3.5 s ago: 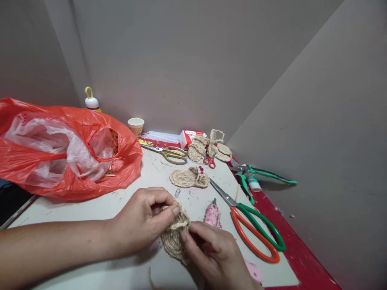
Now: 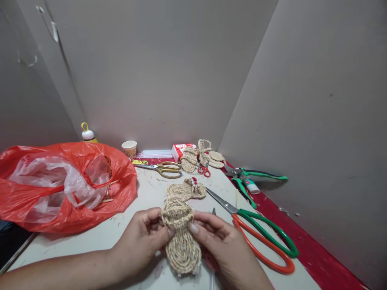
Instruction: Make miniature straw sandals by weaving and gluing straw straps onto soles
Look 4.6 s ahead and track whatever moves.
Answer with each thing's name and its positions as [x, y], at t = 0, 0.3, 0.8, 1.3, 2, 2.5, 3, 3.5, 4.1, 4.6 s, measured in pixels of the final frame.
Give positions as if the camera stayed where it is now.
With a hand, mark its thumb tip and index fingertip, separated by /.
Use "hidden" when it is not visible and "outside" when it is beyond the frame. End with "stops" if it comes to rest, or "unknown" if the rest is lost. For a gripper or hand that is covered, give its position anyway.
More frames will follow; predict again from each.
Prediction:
miniature woven straw sandal: [181, 236] [180, 240] [179, 238] [174, 237] [174, 241] [171, 239] [171, 241] [169, 242] [164, 239] [166, 244]
left hand: [182, 235]/[181, 231] [182, 241]/[182, 236] [180, 237]/[175, 236] [164, 223]/[166, 227] [178, 229]/[177, 227] [179, 231]/[186, 231] [184, 236]/[183, 227] [179, 236]/[176, 233] [178, 231]/[175, 221] [182, 237]/[184, 233]
right hand: [188, 228]/[187, 219] [188, 231]/[188, 226] [184, 232]/[187, 229] [179, 237]/[186, 236] [183, 236]/[188, 237] [179, 241]/[182, 232] [187, 234]/[189, 233] [188, 242]/[186, 247] [182, 231]/[185, 232] [182, 231]/[184, 234]

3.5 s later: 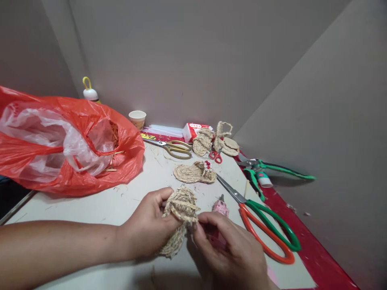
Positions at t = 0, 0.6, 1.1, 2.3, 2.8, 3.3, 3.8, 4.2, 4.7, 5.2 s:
miniature woven straw sandal: [178, 221] [173, 218] [176, 224] [173, 235] [189, 217] [188, 222] [187, 218] [173, 191] stops
left hand: [191, 218]/[188, 215] [193, 214]/[189, 203] [198, 221]/[199, 217] [190, 234]/[191, 235] [189, 219]/[188, 195] [186, 212]/[182, 204] [184, 212]/[180, 206] [170, 186]/[164, 181] [166, 185]/[162, 176] [165, 183]/[163, 177]
right hand: [197, 223]/[195, 228] [194, 213]/[194, 213] [197, 215]/[194, 215] [196, 228]/[192, 221] [211, 218]/[208, 216] [207, 208]/[208, 212] [203, 212]/[201, 209] [277, 187]/[274, 206] [230, 155]/[233, 160] [245, 166]/[247, 163]

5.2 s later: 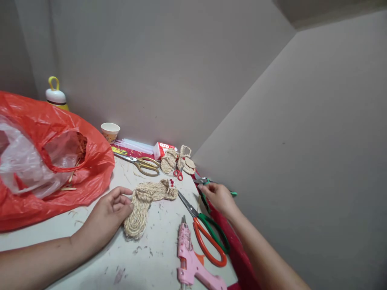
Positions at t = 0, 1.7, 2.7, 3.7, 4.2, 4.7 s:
miniature woven straw sandal: [138, 211] [163, 276] [139, 227] [142, 225] [144, 232] [139, 245]
short braided straw strap: hidden hidden hidden outside [220, 266] [163, 221]
left hand: [134, 204]/[132, 196] [143, 280]/[141, 279] [140, 216]/[138, 210] [143, 215]/[141, 210] [142, 223]/[143, 218] [139, 228]/[145, 226]
right hand: [199, 185]/[201, 182] [180, 187]/[179, 192] outside outside/[188, 289] [196, 252]/[196, 257] [149, 223]/[150, 228]

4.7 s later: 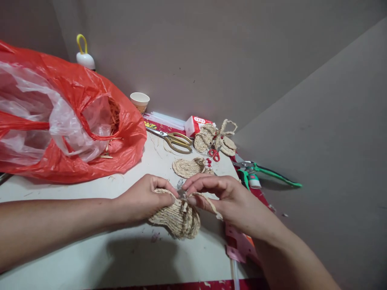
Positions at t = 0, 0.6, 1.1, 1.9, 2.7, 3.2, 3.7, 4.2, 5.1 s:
miniature woven straw sandal: [174, 217] [176, 217] [169, 227] [178, 201] [177, 200] [180, 208] [181, 218] [180, 214] [180, 205]
short braided straw strap: [206, 201] [196, 207] [175, 215] [181, 199] [177, 199] [179, 197] [183, 202] [170, 187] [184, 209]
left hand: [174, 201]/[179, 200] [180, 206]/[179, 198] [180, 217]/[176, 211] [172, 197]/[176, 196] [169, 197]/[177, 195] [178, 196]/[177, 195] [183, 196]/[174, 193] [187, 192]/[169, 186] [174, 191]/[174, 193]
right hand: [188, 199]/[189, 204] [189, 202]/[185, 209] [184, 210]/[177, 213] [186, 220]/[189, 238] [180, 216]/[181, 236] [193, 215]/[190, 213] [202, 216]/[201, 214] [219, 218]/[225, 218] [200, 224]/[196, 243]

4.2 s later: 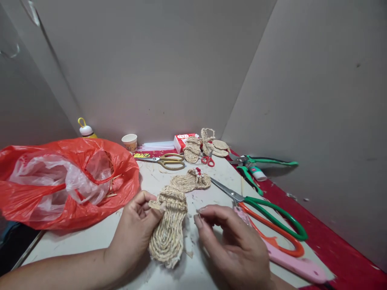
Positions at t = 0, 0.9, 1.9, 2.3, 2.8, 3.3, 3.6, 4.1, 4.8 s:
miniature woven straw sandal: [169, 226] [170, 220] [172, 251] [171, 238] [173, 231] [172, 227] [173, 227] [176, 226] [177, 226]
short braided straw strap: [156, 205] [171, 222] [180, 218] [175, 224] [172, 226] [168, 219] [169, 219] [176, 219] [182, 221]
left hand: [168, 206]/[157, 205] [163, 209]/[163, 210] [178, 231]/[170, 229] [171, 220]/[164, 217] [174, 221]/[165, 218] [171, 212]/[165, 215] [173, 212]/[166, 216] [175, 216]/[170, 214] [173, 217]/[172, 217]
right hand: [200, 221]/[199, 219] [183, 230]/[185, 250] [192, 221]/[186, 225] [193, 238]/[186, 239] [194, 234]/[185, 231] [189, 226]/[178, 227] [183, 229]/[178, 230] [193, 224]/[183, 221] [202, 229]/[191, 220]

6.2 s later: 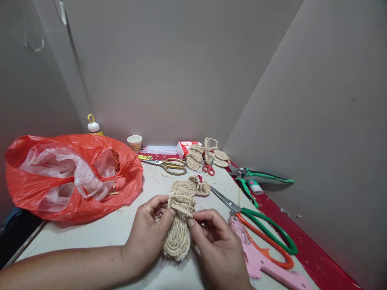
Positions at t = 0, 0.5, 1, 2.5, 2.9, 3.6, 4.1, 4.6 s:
miniature woven straw sandal: [180, 224] [181, 227] [182, 225] [172, 220] [175, 228] [177, 230] [177, 228] [177, 227]
short braided straw strap: [181, 210] [180, 213] [183, 214] [199, 209] [190, 223] [188, 220] [186, 216] [186, 212]
left hand: [179, 210]/[180, 203] [178, 210]/[180, 204] [183, 213]/[181, 202] [177, 206]/[174, 204] [182, 215]/[180, 213] [188, 236]/[182, 205] [181, 230]/[179, 205] [182, 230]/[179, 204]
right hand: [189, 219]/[192, 222] [194, 222]/[192, 223] [199, 222]/[197, 224] [207, 205]/[207, 204] [204, 219]/[195, 212] [201, 218]/[191, 212] [195, 214]/[194, 217] [199, 212]/[194, 215]

